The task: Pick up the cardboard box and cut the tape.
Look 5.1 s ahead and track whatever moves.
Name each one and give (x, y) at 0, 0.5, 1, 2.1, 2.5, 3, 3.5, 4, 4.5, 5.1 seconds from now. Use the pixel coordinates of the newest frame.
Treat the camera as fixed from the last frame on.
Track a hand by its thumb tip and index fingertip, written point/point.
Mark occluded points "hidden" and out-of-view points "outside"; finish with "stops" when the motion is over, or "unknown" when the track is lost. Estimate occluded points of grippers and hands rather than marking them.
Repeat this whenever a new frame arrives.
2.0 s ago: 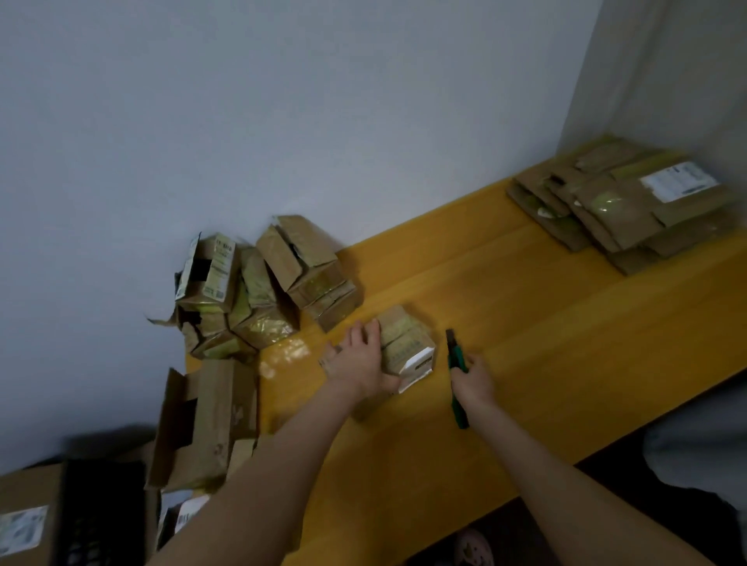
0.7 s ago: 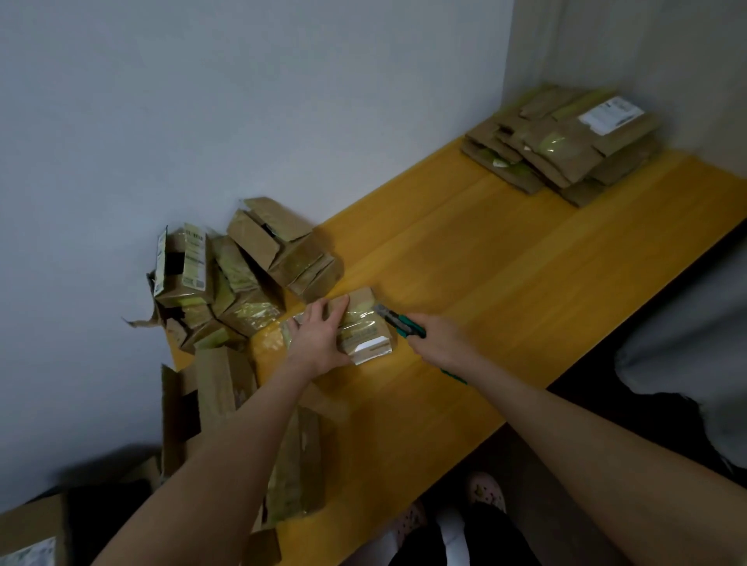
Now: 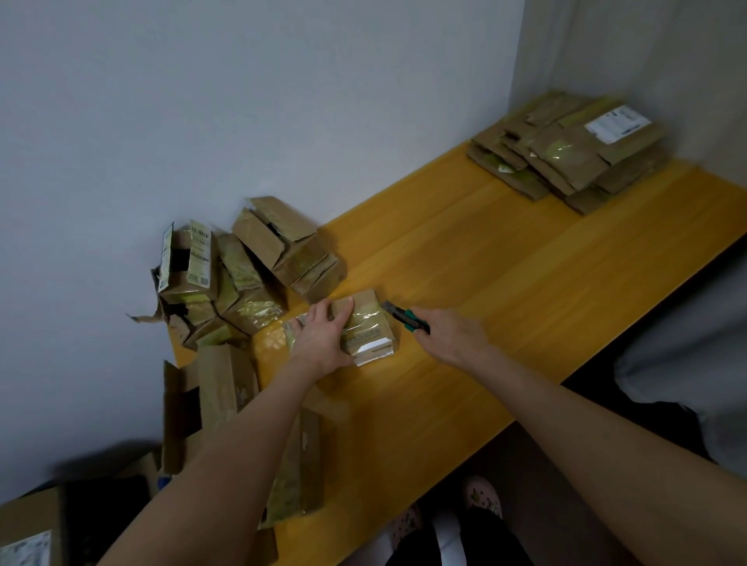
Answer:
green utility knife: (418, 324) (421, 329) (405, 309) (402, 297) (395, 327) (388, 329) (397, 350) (394, 308) (404, 306) (428, 338)
taped HYNA cardboard box: (348, 330) (347, 331) (361, 316) (356, 325) (352, 325) (353, 325) (338, 325) (342, 339) (344, 341) (350, 339)
left hand: (355, 358)/(348, 294) (358, 358)/(350, 294) (379, 327)/(320, 279) (348, 305)/(335, 258) (343, 303)/(325, 270) (343, 305)/(328, 273) (322, 307)/(300, 287) (314, 320)/(278, 307) (355, 339)/(311, 285) (373, 357)/(349, 290)
right hand: (417, 323)/(408, 303) (424, 328)/(415, 324) (392, 303)/(399, 300) (392, 285)/(395, 280) (391, 329)/(389, 292) (383, 330)/(378, 292) (401, 356)/(396, 336) (381, 311)/(384, 307) (393, 307)/(397, 305) (419, 334)/(420, 314)

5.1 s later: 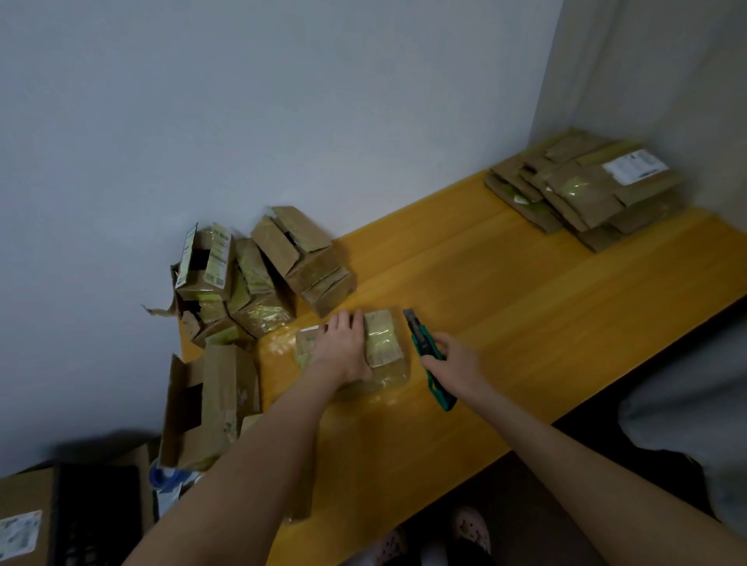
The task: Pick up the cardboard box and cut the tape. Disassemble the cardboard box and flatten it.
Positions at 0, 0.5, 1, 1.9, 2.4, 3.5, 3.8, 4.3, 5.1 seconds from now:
green utility knife: (430, 359) (423, 364) (412, 368) (397, 331) (429, 369) stops
taped HYNA cardboard box: (354, 352) (342, 351) (341, 349) (356, 361) (373, 362) (361, 337) (359, 316) (366, 299) (362, 277)
left hand: (374, 372)/(357, 304) (362, 373)/(349, 308) (362, 372)/(349, 307) (367, 349)/(319, 331) (376, 349)/(335, 316) (344, 329)/(337, 329) (346, 308)/(332, 295) (340, 278)/(338, 275) (325, 247)/(328, 268)
right hand: (421, 355)/(424, 334) (417, 362)/(413, 328) (415, 365)/(411, 332) (415, 357)/(424, 327) (376, 344)/(393, 346) (375, 320)/(392, 339) (355, 315)/(382, 302) (364, 290)/(404, 250) (400, 286)/(400, 290)

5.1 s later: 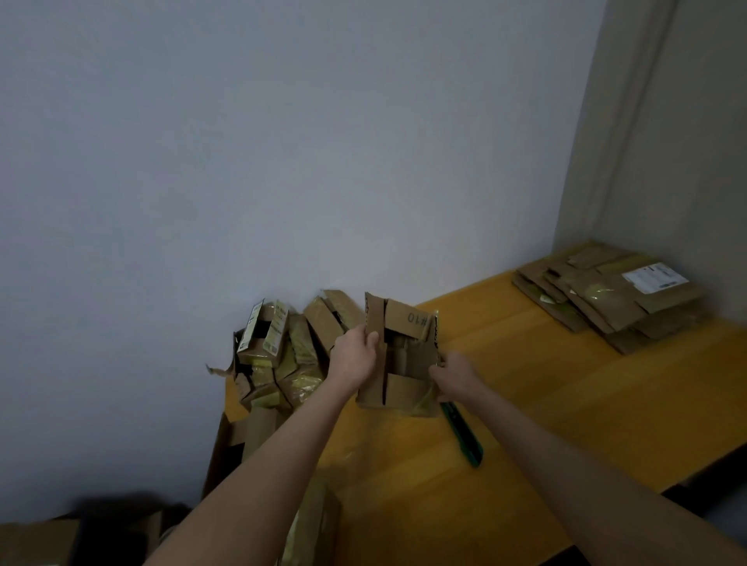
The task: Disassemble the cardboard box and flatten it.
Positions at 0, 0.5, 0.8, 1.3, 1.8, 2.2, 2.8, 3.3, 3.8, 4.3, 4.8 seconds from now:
taped HYNA cardboard box: (399, 356) (398, 358) (411, 381) (392, 356) (386, 328) (398, 327) (384, 354) (397, 365) (390, 364) (401, 363) (390, 362)
left hand: (371, 328)/(372, 345) (360, 336)/(359, 356) (401, 337)/(390, 362) (362, 326)/(351, 300) (358, 327)/(323, 314) (318, 314)/(342, 320) (348, 352)/(345, 323) (340, 335)/(350, 330) (350, 333)/(352, 342) (359, 324)/(356, 348) (371, 371)/(331, 344)
right hand: (432, 368)/(432, 372) (440, 355)/(460, 316) (418, 352)/(447, 308) (453, 322)/(451, 347) (456, 309)/(439, 316) (482, 314)/(464, 317) (436, 350)/(435, 350) (448, 351)/(434, 344) (432, 387)/(430, 338) (419, 375)/(456, 349) (442, 341)/(435, 347)

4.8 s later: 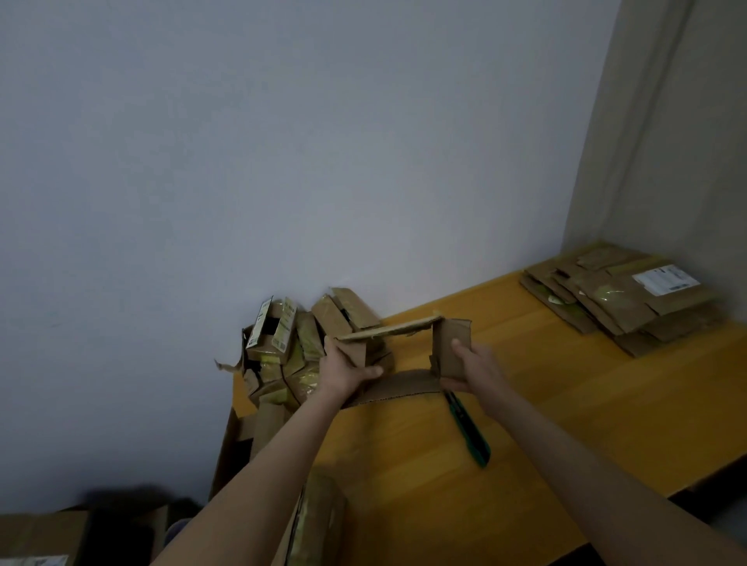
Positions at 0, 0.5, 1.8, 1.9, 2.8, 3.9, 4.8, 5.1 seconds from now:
taped HYNA cardboard box: (399, 359) (394, 359) (412, 433) (422, 438) (423, 460) (421, 456) (432, 393) (473, 351)
left hand: (380, 368)/(340, 341) (366, 361)/(325, 335) (380, 424)/(363, 415) (388, 425)/(365, 415) (417, 430)/(401, 407) (412, 465)/(390, 432) (384, 393)/(366, 400) (433, 350)/(421, 354)
right hand: (452, 340)/(445, 345) (446, 340)/(439, 343) (445, 413)/(450, 399) (448, 427)/(453, 402) (420, 427)/(420, 398) (432, 458)/(429, 421) (488, 375)/(490, 362) (533, 334)/(556, 316)

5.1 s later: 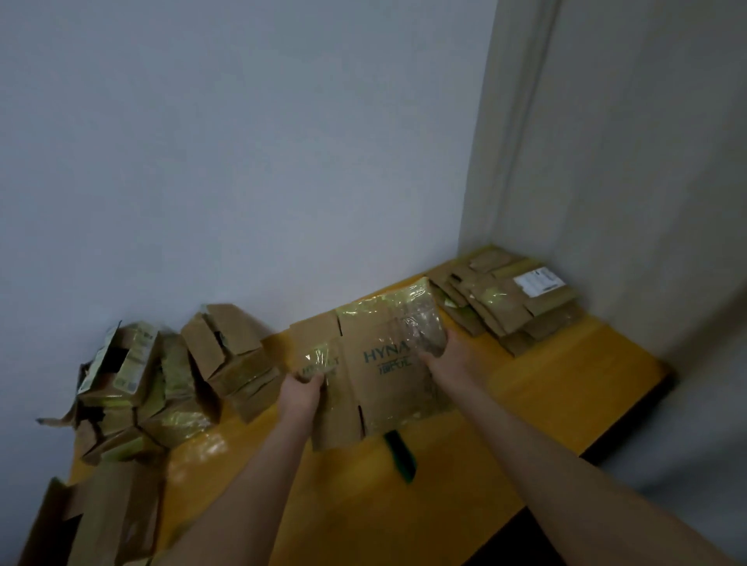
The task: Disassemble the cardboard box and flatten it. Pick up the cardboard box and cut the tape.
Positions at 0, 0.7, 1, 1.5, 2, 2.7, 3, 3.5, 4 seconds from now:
taped HYNA cardboard box: (369, 364) (478, 251) (493, 258) (483, 258) stops
small brown cardboard box with loose flaps: (228, 348) (228, 348) (228, 348) (228, 348) (228, 348) (228, 348) (229, 345) (257, 347) (293, 386)
left hand: (318, 373)/(308, 376) (478, 242)/(445, 250) (485, 269)/(462, 267) (434, 284)/(417, 267) (325, 354)/(310, 331) (223, 363)/(187, 352) (216, 352)/(198, 354) (194, 362)/(203, 359) (228, 358)/(251, 381)
right hand: (417, 350)/(441, 328) (492, 241)/(510, 219) (484, 272)/(483, 260) (450, 268)/(447, 253) (337, 342)/(333, 320) (245, 361)/(273, 331) (238, 342)/(266, 338) (268, 369)/(279, 351) (310, 367)/(309, 389)

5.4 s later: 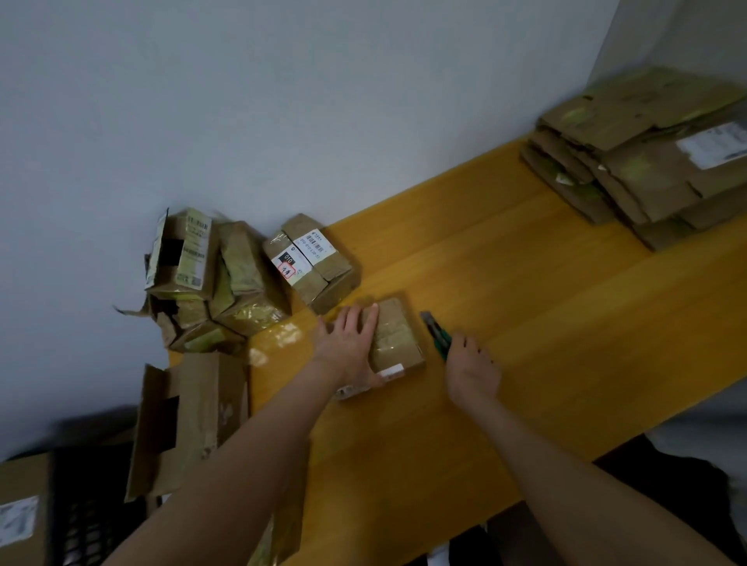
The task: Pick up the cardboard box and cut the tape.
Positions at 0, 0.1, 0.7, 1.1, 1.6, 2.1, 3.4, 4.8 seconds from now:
green utility knife: (442, 342) (441, 346) (431, 370) (433, 365) (426, 371) (433, 389) (367, 331) (369, 399)
small brown cardboard box with loose flaps: (373, 347) (370, 345) (346, 350) (347, 351) (347, 353) (346, 351) (356, 357) (352, 357)
left hand: (390, 381)/(373, 298) (401, 379)/(373, 298) (369, 394)/(357, 306) (368, 395)/(356, 307) (369, 394)/(356, 309) (370, 393)/(355, 309) (333, 336)/(321, 319) (327, 338)/(297, 313)
right hand: (458, 364)/(460, 333) (455, 367)/(461, 349) (435, 374)/(433, 338) (438, 367)/(435, 336) (438, 374)/(427, 342) (443, 392)/(432, 363) (368, 319)/(370, 313) (370, 379)/(369, 331)

